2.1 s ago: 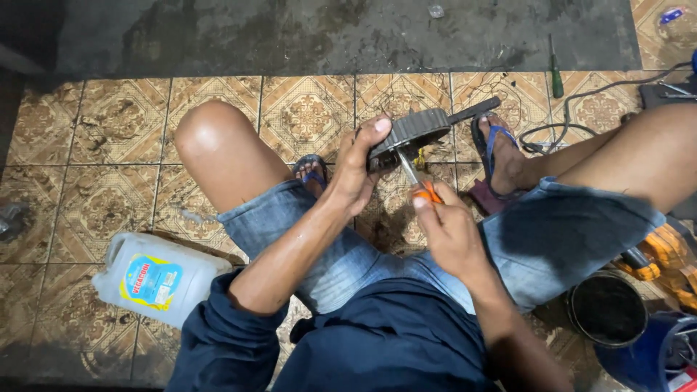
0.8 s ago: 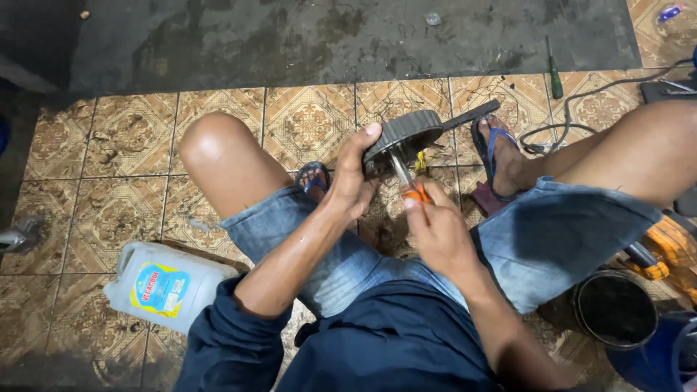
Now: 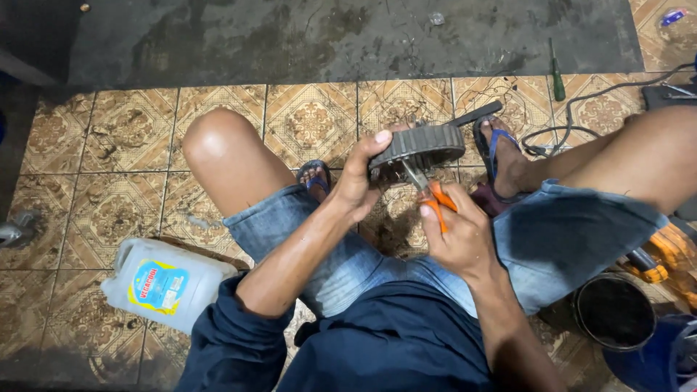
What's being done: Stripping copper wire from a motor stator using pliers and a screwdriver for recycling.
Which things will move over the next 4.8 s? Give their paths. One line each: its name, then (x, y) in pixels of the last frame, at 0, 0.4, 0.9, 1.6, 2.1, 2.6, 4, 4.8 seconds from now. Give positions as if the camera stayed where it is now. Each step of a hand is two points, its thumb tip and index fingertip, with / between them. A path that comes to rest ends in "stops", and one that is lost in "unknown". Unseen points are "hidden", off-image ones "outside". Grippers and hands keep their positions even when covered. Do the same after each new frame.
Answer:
gray ribbed motor stator: (418, 150) (416, 148) (420, 160) (430, 156) (416, 144) (419, 138) (394, 120) (404, 133)
orange-handled pliers: (430, 193) (433, 200) (440, 204) (441, 191) (436, 214) (432, 204) (447, 208) (436, 208)
left hand: (386, 136)/(411, 128) (386, 138)/(411, 122) (391, 156)/(418, 121) (416, 150)/(415, 128) (387, 135)/(405, 116) (394, 131)/(405, 121) (357, 122)/(384, 116) (359, 138)/(397, 109)
right hand: (420, 205)/(417, 208) (454, 199)/(467, 236) (463, 199)/(478, 232) (443, 199)/(454, 247) (452, 215)/(458, 255) (427, 217)/(422, 221) (465, 218)/(436, 208) (453, 212)/(428, 207)

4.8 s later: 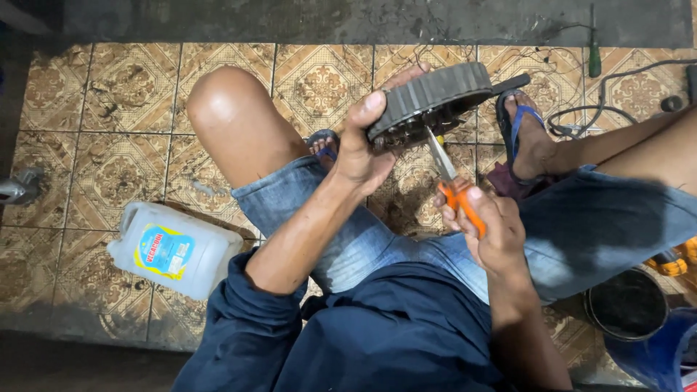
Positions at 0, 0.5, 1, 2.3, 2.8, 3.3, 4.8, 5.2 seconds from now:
gray ribbed motor stator: (429, 103) (432, 96) (431, 110) (445, 116) (447, 100) (448, 108) (439, 112) (441, 126)
orange-handled pliers: (455, 188) (446, 183) (484, 179) (472, 192) (462, 174) (444, 185) (452, 197) (457, 205)
left hand: (378, 108)/(421, 75) (387, 103)/(421, 62) (380, 109)/(425, 73) (393, 93)/(438, 84) (408, 93)/(429, 75) (414, 99)/(431, 83) (380, 81)/(431, 83) (395, 110)/(441, 84)
right hand: (474, 193)/(447, 187) (460, 192)/(435, 184) (490, 197)/(475, 179) (486, 206)/(488, 245) (482, 179)/(456, 181) (439, 200)/(425, 202) (476, 202)/(482, 240) (477, 215)/(456, 237)

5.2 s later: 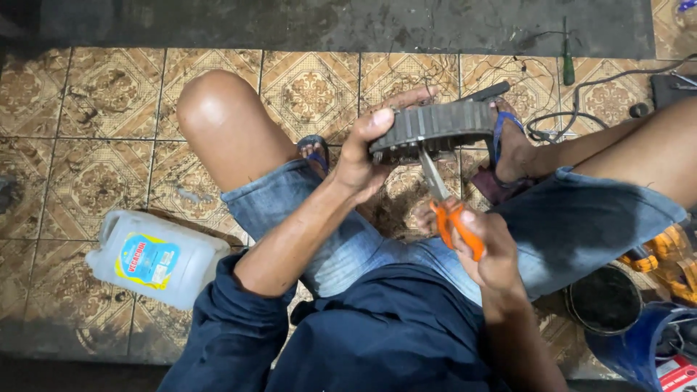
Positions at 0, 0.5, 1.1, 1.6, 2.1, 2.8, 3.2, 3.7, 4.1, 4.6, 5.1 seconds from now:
gray ribbed motor stator: (431, 130) (438, 132) (445, 141) (452, 158) (457, 148) (429, 119) (425, 121) (431, 119) (421, 125) (406, 122) (420, 126)
orange-handled pliers: (448, 207) (461, 193) (479, 190) (483, 195) (485, 188) (471, 201) (449, 203) (444, 198) (438, 205) (439, 231) (442, 231)
left hand: (387, 114)/(431, 90) (396, 124)/(430, 90) (415, 137)/(434, 92) (430, 157)/(444, 102) (448, 143)/(435, 103) (395, 91)/(424, 96) (376, 107)/(429, 77) (380, 98)/(415, 93) (360, 99)/(426, 82) (330, 121)/(412, 75) (350, 120)/(421, 78)
right hand: (467, 216)/(447, 238) (489, 192)/(470, 206) (491, 233)/(495, 210) (503, 196)/(477, 204) (508, 185)/(463, 162) (479, 208)/(462, 191) (445, 222)/(440, 240) (459, 206)/(432, 203) (462, 215)/(451, 242) (465, 235)/(468, 270) (474, 233)/(477, 280)

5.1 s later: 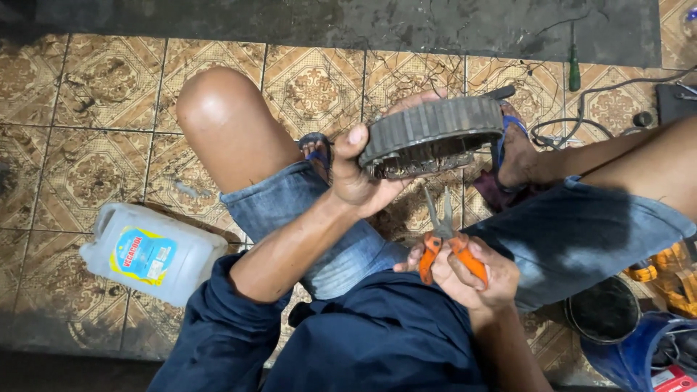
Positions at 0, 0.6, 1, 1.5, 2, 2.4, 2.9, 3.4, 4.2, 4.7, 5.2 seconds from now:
gray ribbed motor stator: (430, 135) (450, 143) (440, 133) (442, 135) (434, 133) (428, 125) (423, 116) (433, 126) (427, 123) stops
orange-handled pliers: (445, 241) (438, 219) (429, 205) (434, 211) (433, 201) (430, 202) (427, 190) (430, 192) (428, 185) (429, 185) (421, 181)
left hand: (358, 126)/(433, 85) (399, 159)/(441, 89) (403, 153)/(432, 72) (398, 149)/(433, 78) (389, 150)/(428, 72) (371, 133)/(417, 66) (371, 130)/(416, 64) (384, 144)/(412, 66) (390, 143)/(405, 69) (384, 137)/(407, 66) (385, 139)/(404, 67)
right hand: (479, 244)/(479, 293) (460, 219)/(462, 263) (419, 217)/(407, 214) (458, 210)/(471, 258) (427, 210)/(408, 221) (452, 195)/(459, 240) (449, 198)/(423, 183) (427, 205)/(411, 219) (417, 201)/(415, 197) (448, 183)/(435, 177) (413, 196)/(409, 191)

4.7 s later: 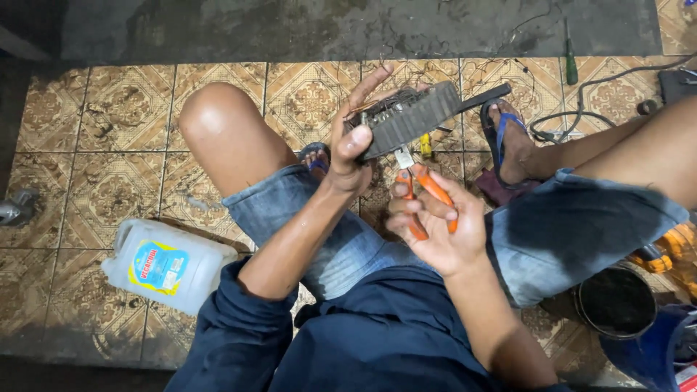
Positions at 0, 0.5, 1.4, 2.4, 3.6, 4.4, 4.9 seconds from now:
gray ribbed motor stator: (406, 120) (405, 120) (400, 113) (400, 113) (393, 107) (384, 98) (399, 110)
orange-handled pliers: (417, 180) (409, 176) (406, 169) (408, 169) (394, 163) (400, 189) (424, 164)
left hand: (366, 136)/(386, 70) (367, 137)/(383, 71) (355, 127)/(380, 63) (356, 119)/(389, 74) (350, 101)/(384, 75) (330, 95)/(374, 61) (358, 118)/(383, 63)
right hand: (436, 177)/(421, 171) (402, 191)/(398, 187) (401, 187)/(399, 182) (429, 167)/(407, 163) (392, 178)/(391, 217) (414, 198)/(389, 178) (450, 164)/(415, 156)

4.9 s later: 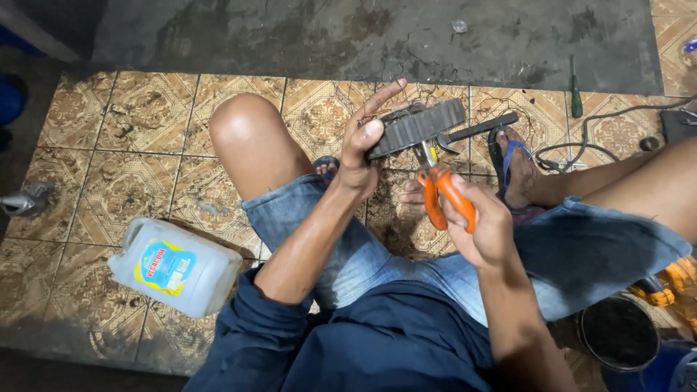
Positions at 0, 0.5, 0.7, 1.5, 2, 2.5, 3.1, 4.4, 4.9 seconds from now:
gray ribbed motor stator: (416, 127) (416, 129) (416, 129) (420, 135) (420, 133) (428, 140) (394, 112) (369, 112) (370, 114)
orange-handled pliers: (436, 180) (436, 178) (435, 177) (443, 188) (437, 189) (435, 185) (420, 215) (429, 306) (429, 302)
left hand: (378, 132)/(403, 84) (384, 137)/(403, 87) (386, 140)/(403, 85) (387, 127)/(405, 93) (387, 128)/(405, 96) (401, 134)/(412, 101) (344, 99)/(373, 93) (324, 107)/(344, 105) (323, 101)/(354, 98)
right hand: (461, 181)/(427, 172) (460, 172)/(459, 210) (457, 175)/(458, 204) (469, 189)/(430, 181) (461, 189)/(422, 185) (453, 175)/(439, 213) (439, 226)/(406, 231) (477, 345)/(479, 345) unknown

